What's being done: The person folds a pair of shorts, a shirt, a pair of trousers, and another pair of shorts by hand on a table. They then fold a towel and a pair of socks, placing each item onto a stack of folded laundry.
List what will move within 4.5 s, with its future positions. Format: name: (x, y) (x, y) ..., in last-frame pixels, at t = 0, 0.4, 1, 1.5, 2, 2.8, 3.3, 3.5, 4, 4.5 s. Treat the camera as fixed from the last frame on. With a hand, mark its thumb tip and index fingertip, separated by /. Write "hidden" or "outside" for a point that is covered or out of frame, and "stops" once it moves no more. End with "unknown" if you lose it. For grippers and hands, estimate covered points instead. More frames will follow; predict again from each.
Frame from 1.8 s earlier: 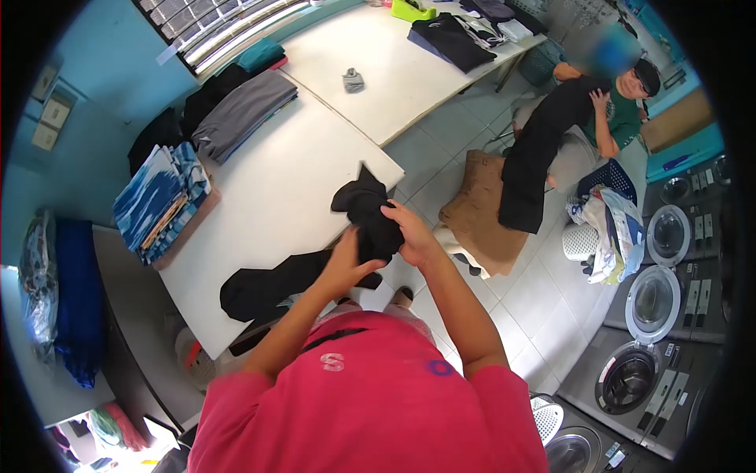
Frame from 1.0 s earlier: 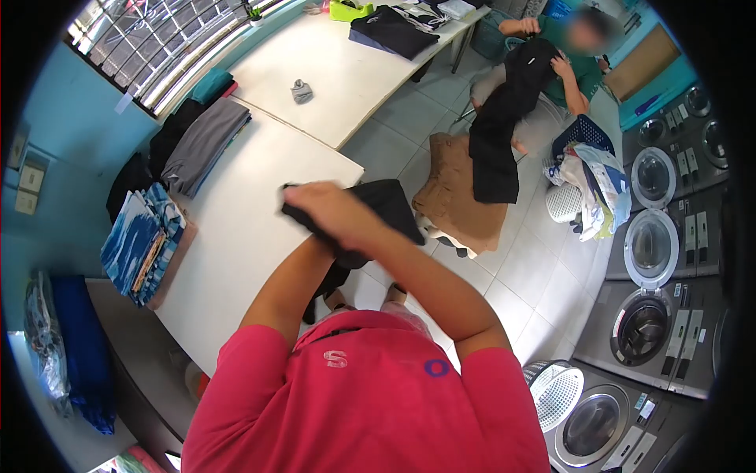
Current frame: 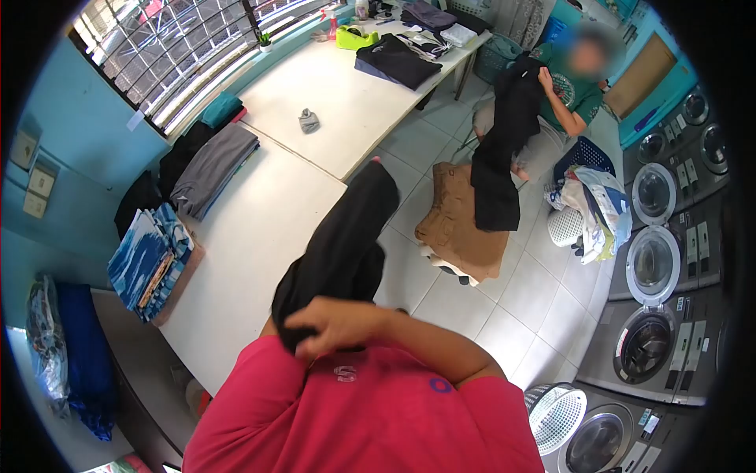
black trousers: (340, 254) (381, 254) (383, 229) (409, 235) (404, 208) (405, 216) (395, 181) (393, 168) (417, 187) (474, 173)
left hand: (393, 177)/(416, 200) (372, 228)/(350, 241) (275, 293)/(259, 271) (371, 210)/(384, 213) (314, 183)/(329, 182) (317, 193)/(318, 186) (312, 118)/(300, 106) (307, 97)/(308, 91) (419, 66)/(422, 50) (452, 87)/(453, 66)
right hand: (299, 355)/(302, 341) (435, 186)/(437, 186) (416, 184)/(404, 186) (413, 222)/(417, 203) (491, 184)/(490, 179) (501, 208)/(499, 199) (504, 157)/(510, 151) (511, 126)/(520, 115) (451, 48)/(444, 33) (512, 222)/(503, 228)

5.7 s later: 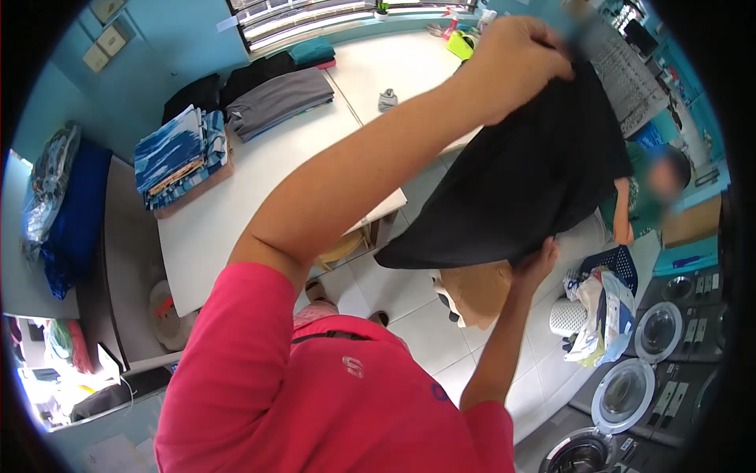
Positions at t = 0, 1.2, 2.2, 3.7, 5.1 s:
black trousers: (526, 177) (289, 198) (304, 181) (294, 186) (320, 151)
left hand: (565, 73)/(563, 57) (177, 273)/(181, 280) (190, 270)/(195, 280) (239, 180)/(243, 166) (259, 166)/(257, 162)
right hand: (551, 237)/(546, 233) (112, 106)/(93, 120) (412, 125)/(425, 131) (419, 128)/(426, 127) (444, 77)/(441, 79)

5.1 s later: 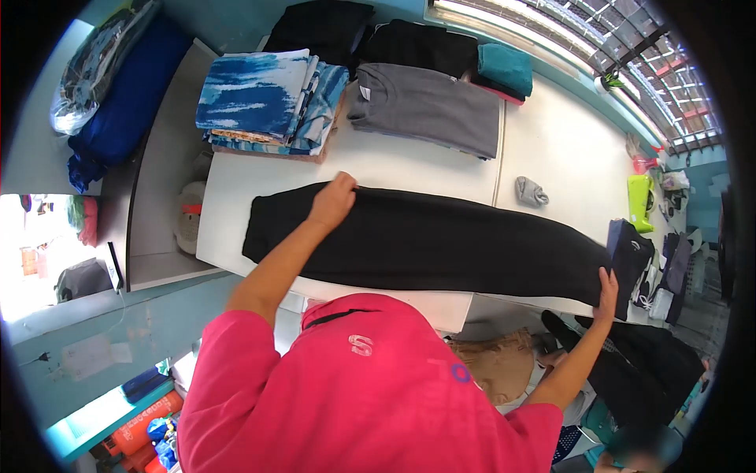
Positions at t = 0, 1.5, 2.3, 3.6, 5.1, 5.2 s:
black trousers: (425, 242) (359, 247) (360, 241) (386, 234) (366, 205) (361, 209)
left hand: (352, 194)/(352, 188) (276, 270)/(253, 256) (280, 225)/(272, 229) (348, 226)/(349, 209) (332, 236)/(330, 229) (324, 234)/(327, 231)
right hand: (600, 269)/(597, 260) (458, 265)/(468, 253) (422, 266)/(440, 247) (409, 240)/(431, 205) (384, 239)/(395, 233) (383, 239)/(392, 232)

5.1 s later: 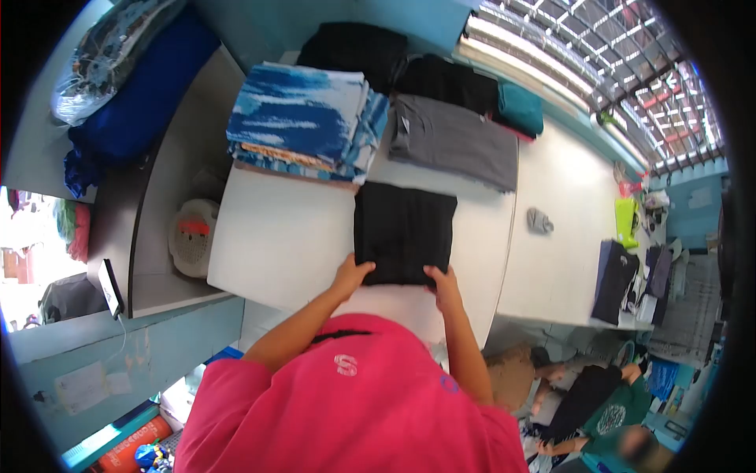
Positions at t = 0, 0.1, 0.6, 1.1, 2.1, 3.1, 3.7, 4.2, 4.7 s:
black trousers: (403, 234) (402, 238) (367, 32) (352, 49) (363, 53) stops
brown shorts: (510, 376) (510, 376) (510, 376) (510, 376) (510, 376) (490, 387) (531, 407) outside (481, 434)
left hand: (373, 264)/(366, 257) (372, 262)/(368, 259) (301, 11)/(305, 16) (311, 54)/(302, 56) (521, 268)/(538, 259) (467, 347)/(493, 334) (472, 350)/(494, 337) (480, 403)/(512, 381) (439, 378)/(456, 367)
right hand: (429, 267)/(433, 261) (433, 267)/(436, 260) (413, 18)/(423, 12) (379, 66)/(393, 68) (519, 410)/(518, 392) (462, 361)/(463, 359) (517, 442)/(521, 440) outside outside

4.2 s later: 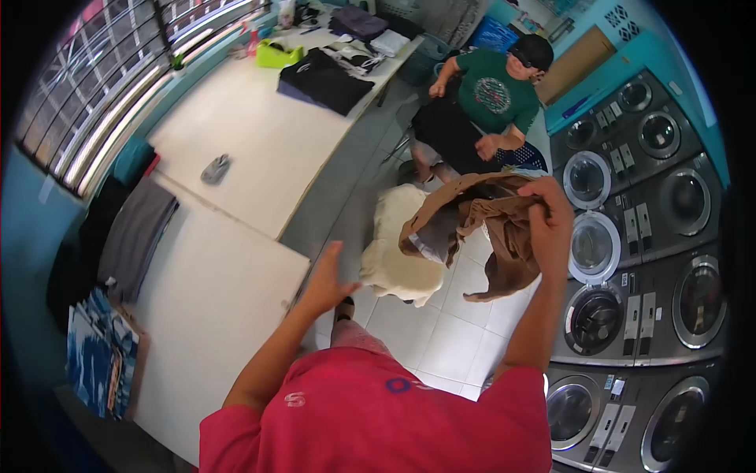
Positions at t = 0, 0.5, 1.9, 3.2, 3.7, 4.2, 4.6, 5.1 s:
brown shorts: (490, 225) (389, 278) (239, 309) (250, 311) (244, 310) stops
left hand: (354, 285)/(335, 243) (292, 333)/(285, 311) (161, 338)/(151, 331) (183, 278)/(182, 272) (184, 287)/(177, 279) (220, 315)/(218, 310) (220, 316)/(218, 313) (186, 289)/(184, 285)
right hand: (537, 206)/(527, 191) (471, 274)/(451, 266) (215, 236)/(210, 223) (218, 259)/(209, 255) (211, 258)/(194, 254) (213, 238)/(212, 237) (218, 231)/(204, 229) (189, 264)/(185, 259)

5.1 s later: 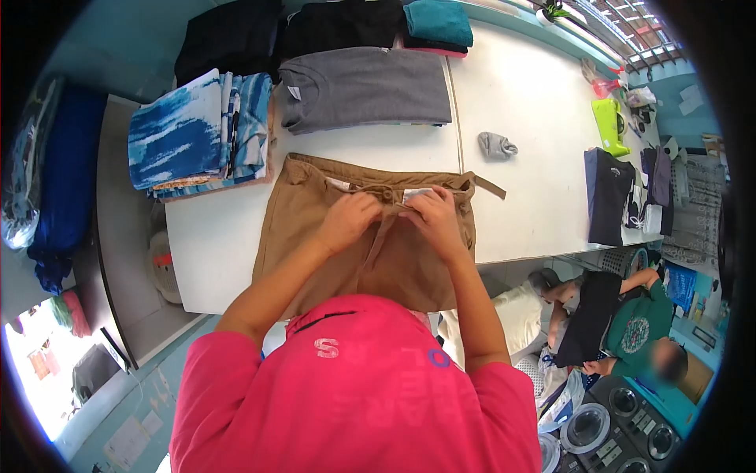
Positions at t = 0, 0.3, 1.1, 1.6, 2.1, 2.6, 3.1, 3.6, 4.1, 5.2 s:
left hand: (373, 222)/(376, 217) (380, 190)/(383, 185) (383, 200)/(385, 194) (385, 203)/(385, 206) (384, 207)/(386, 207) (384, 209)/(376, 193) (385, 207)/(378, 190) (384, 214)/(378, 195) (384, 200)/(382, 184) (313, 201)/(312, 171)
right hand: (407, 215)/(410, 209) (406, 194)/(411, 185) (394, 204)/(397, 195) (395, 202)/(399, 196) (398, 205)/(400, 197) (399, 207)/(402, 203) (400, 201)/(402, 197) (397, 201)/(400, 196) (397, 198)/(401, 194) (474, 193)/(475, 176)

